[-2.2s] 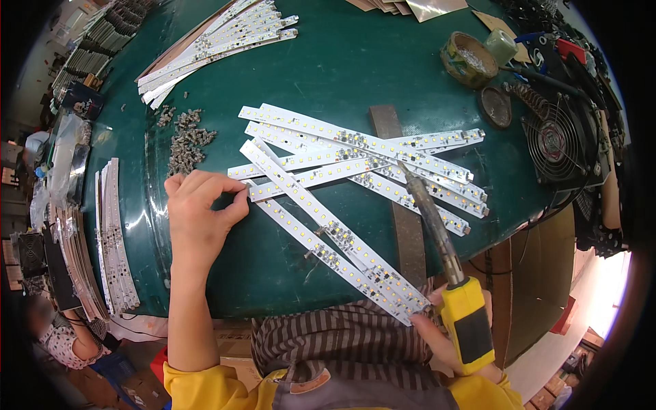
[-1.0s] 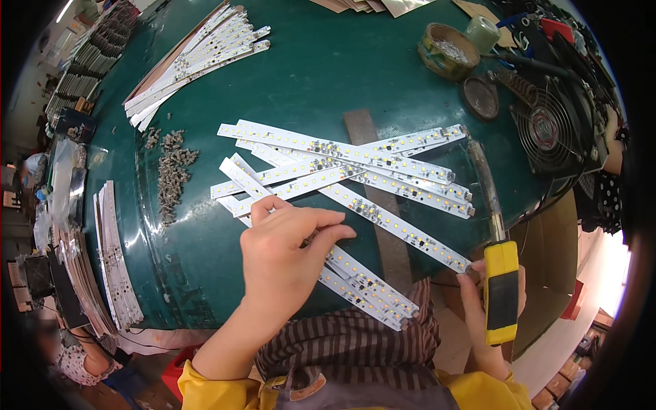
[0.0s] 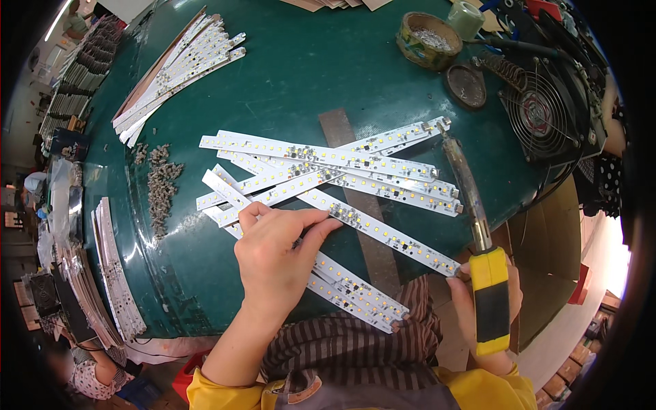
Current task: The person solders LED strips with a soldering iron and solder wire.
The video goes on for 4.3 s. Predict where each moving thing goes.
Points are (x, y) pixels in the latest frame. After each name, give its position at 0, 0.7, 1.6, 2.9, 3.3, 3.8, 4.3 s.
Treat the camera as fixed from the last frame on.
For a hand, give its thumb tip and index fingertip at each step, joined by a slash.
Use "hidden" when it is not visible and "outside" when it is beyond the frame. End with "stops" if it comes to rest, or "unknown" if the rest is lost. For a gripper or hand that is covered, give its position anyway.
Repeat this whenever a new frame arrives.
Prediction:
yellow soldering gun: (488, 264) hidden (449, 279) (490, 260) (511, 264) (474, 286) (524, 187)
white LED strip: (346, 214) (347, 214) (342, 211) (342, 211) (337, 220) (326, 231) (323, 235)
white LED strip: (326, 156) (326, 156) (326, 156) (326, 156) (326, 156) (332, 157) (317, 171)
white LED strip: (359, 172) (359, 172) (359, 172) (359, 172) (359, 172) (354, 170) (343, 185)
white LED strip: (320, 176) (320, 176) (320, 176) (320, 176) (320, 176) (323, 175) (329, 161)
small grey component: (331, 215) (331, 213) (332, 215) (333, 218) (310, 235) stops
left hand: (326, 224)/(321, 216) (328, 226)/(325, 219) (321, 226)/(319, 223) (324, 227)/(321, 222) (308, 234)/(300, 225) (308, 195)/(310, 153) (298, 184)/(309, 157)

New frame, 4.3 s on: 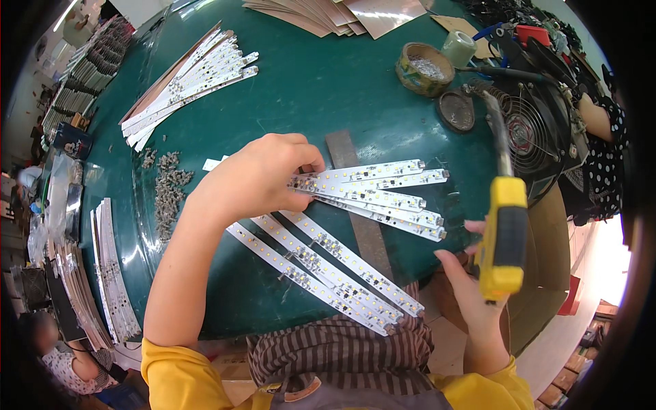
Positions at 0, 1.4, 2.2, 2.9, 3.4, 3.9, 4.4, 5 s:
yellow soldering gun: (507, 200) (510, 224) (523, 224) (511, 226) (505, 247) (483, 256) (491, 247) (484, 266)
white LED strip: (330, 200) (359, 215) (346, 215) stops
white LED strip: (320, 187) (348, 180) stops
white LED strip: (343, 200) (335, 175) stops
small grey component: hidden hidden (183, 214) hidden hidden (431, 302) (432, 290) (333, 218)
left hand: (302, 198)/(313, 173) (247, 202)/(244, 192) (182, 224)/(173, 213) (193, 223)/(188, 220) (399, 305)/(398, 293) (427, 317)/(425, 298) (410, 300)/(418, 288) (323, 228)/(321, 221)
right hand: (441, 253)/(480, 225) (449, 278)/(481, 235) (481, 268)/(506, 237) (462, 271)/(478, 246) (454, 302)/(477, 259) (426, 316)/(448, 274) (442, 298)/(450, 272) (450, 299)/(450, 285)

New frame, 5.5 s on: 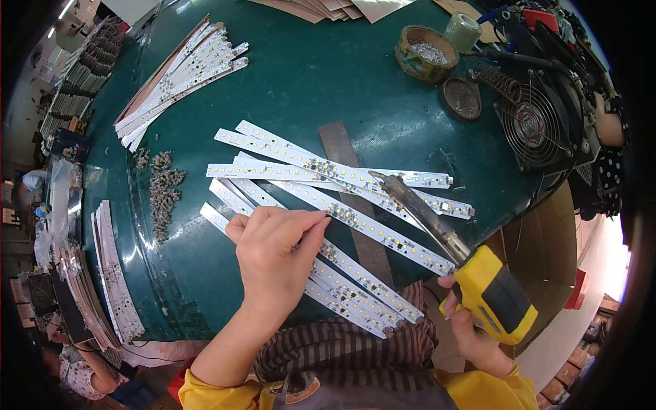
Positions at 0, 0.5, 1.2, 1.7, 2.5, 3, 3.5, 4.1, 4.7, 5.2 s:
yellow soldering gun: (478, 272) (477, 273) (442, 277) (436, 275) (469, 264) (500, 249) (493, 243) (484, 250) (486, 254) (487, 258)
left hand: (319, 225)/(316, 217) (319, 226)/(323, 215) (320, 226)/(317, 219) (320, 225)/(317, 220) (321, 225)/(317, 218) (323, 227)/(318, 216) (268, 221)/(263, 212) (180, 204)/(174, 202) (180, 209)/(176, 205) (192, 208)/(186, 205)
right hand: (443, 311)/(448, 295) (443, 313)/(449, 293) (422, 319)/(426, 299) (423, 312)/(428, 293) (445, 318)/(451, 276) (439, 284)/(464, 258) (443, 276)/(460, 257) (438, 280)/(456, 259) (443, 284)/(453, 267) (437, 288)/(451, 269)

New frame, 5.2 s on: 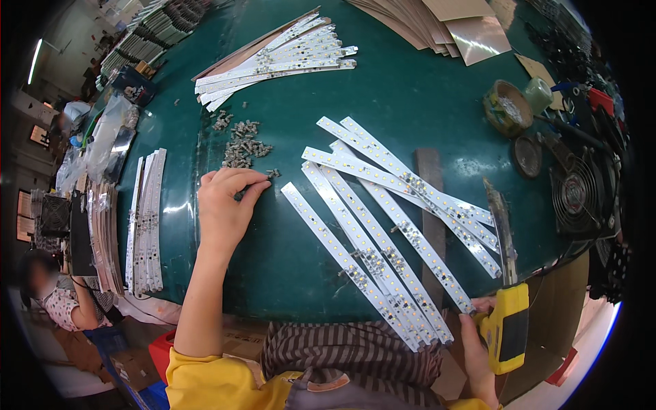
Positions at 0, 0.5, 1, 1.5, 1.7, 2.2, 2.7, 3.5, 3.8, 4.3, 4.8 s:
yellow soldering gun: (510, 298) (494, 313) (521, 242) (518, 219) (529, 240) (505, 290) (521, 294) (531, 305) (513, 309) (489, 298) (493, 296)
white LED strip: (410, 232) (393, 244) (405, 256) stops
white LED strip: (412, 183) (412, 183) (412, 183) (412, 183) (412, 193) (395, 199) (399, 198) (406, 194) stops
white LED strip: (404, 187) (404, 187) (404, 187) (404, 187) (406, 196) (417, 198) stops
small grey component: (269, 178) hidden hidden hidden hidden (405, 226) stops
left hand: (262, 185)/(257, 181) (264, 196)/(265, 189) (360, 230)/(371, 214) (396, 218)/(412, 210) (394, 220)/(408, 210) (389, 237)/(397, 228) (390, 236)/(396, 225) (391, 239)/(400, 230) (390, 236)/(392, 229) stops
right hand: (462, 317)/(479, 302) (443, 338)/(466, 316) (476, 278)/(514, 260) (494, 264)/(523, 238) (487, 281)/(516, 258) (438, 331)/(470, 300) (461, 328)/(486, 306) (501, 335)/(509, 301) (481, 344)/(494, 309) (466, 340)/(474, 318) (473, 336)/(480, 312)

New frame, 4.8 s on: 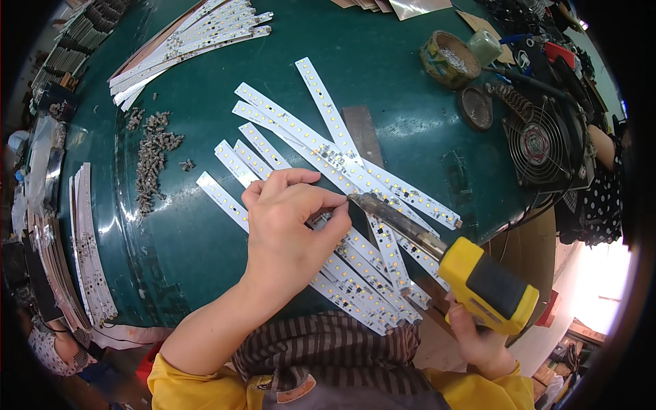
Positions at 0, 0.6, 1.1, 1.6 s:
yellow soldering gun: (463, 263) (466, 261) (475, 247) (402, 221)
right hand: (448, 309)/(452, 283) (451, 308)/(456, 281) (431, 305)/(467, 270) (382, 285)/(424, 240)

